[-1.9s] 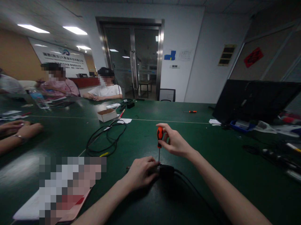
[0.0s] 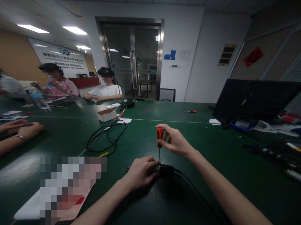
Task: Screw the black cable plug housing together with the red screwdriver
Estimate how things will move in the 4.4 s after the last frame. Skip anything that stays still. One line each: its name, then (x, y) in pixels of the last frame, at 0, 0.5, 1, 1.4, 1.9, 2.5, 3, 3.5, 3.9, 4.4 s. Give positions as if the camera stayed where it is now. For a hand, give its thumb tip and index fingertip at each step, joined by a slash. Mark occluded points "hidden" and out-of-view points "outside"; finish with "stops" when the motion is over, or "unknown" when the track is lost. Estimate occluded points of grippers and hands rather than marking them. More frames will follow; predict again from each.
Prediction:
right hand: (158, 142)/(156, 129) (156, 143)/(158, 132) (156, 141)/(158, 133) (157, 143)/(159, 130) (153, 145)/(158, 134) (160, 144)/(157, 131) (158, 144)/(157, 133) (159, 141)/(155, 129) (159, 133)/(162, 126) (159, 131)/(163, 126)

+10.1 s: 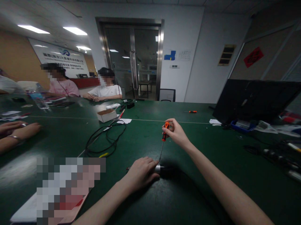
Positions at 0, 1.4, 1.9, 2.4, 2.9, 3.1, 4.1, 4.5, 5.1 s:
red and black screwdriver: (165, 134) (196, 191) (291, 207) hidden hidden hidden hidden (252, 195) outside
black plug housing with cable: (159, 169) (180, 186) (263, 192) (270, 193) (280, 194) stops
left hand: (157, 176)/(159, 167) (165, 187)/(168, 167) (160, 177)/(164, 167) (159, 176)/(162, 168) (158, 175)/(160, 168) (157, 175)/(160, 168) (154, 165)/(156, 168) (158, 169)/(161, 169) (159, 171)/(161, 171)
right hand: (162, 128)/(165, 123) (191, 195)/(188, 186) (276, 202)/(273, 197) unknown

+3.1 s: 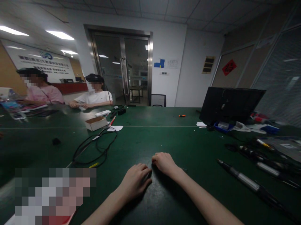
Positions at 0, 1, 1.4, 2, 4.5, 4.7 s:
red and black screwdriver: hidden hidden (231, 187) (279, 193) hidden (260, 187)
black plug housing with cable: (248, 182) (248, 182) (248, 182) (248, 182) hidden (240, 178)
left hand: (150, 180)/(152, 174) (146, 170)/(148, 173) (150, 174)/(153, 174) (151, 176)/(153, 176) stops
right hand: (155, 162)/(153, 164) (152, 169)/(150, 170) (224, 186)/(219, 184) (265, 187)/(260, 187) unknown

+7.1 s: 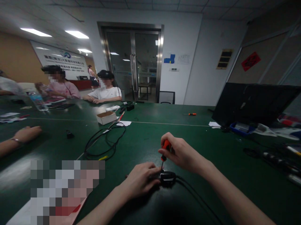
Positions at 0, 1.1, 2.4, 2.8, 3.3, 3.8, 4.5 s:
red and black screwdriver: (166, 150) (164, 154) (167, 159) (166, 162) (167, 160) stops
left hand: (158, 181)/(164, 170) (159, 181)/(164, 174) (160, 182)/(162, 178) stops
right hand: (159, 151)/(162, 147) (159, 160)/(158, 152) (165, 161)/(162, 158) (165, 167)/(162, 161) (161, 164)/(166, 160) (166, 165)/(164, 162) (165, 163)/(166, 159)

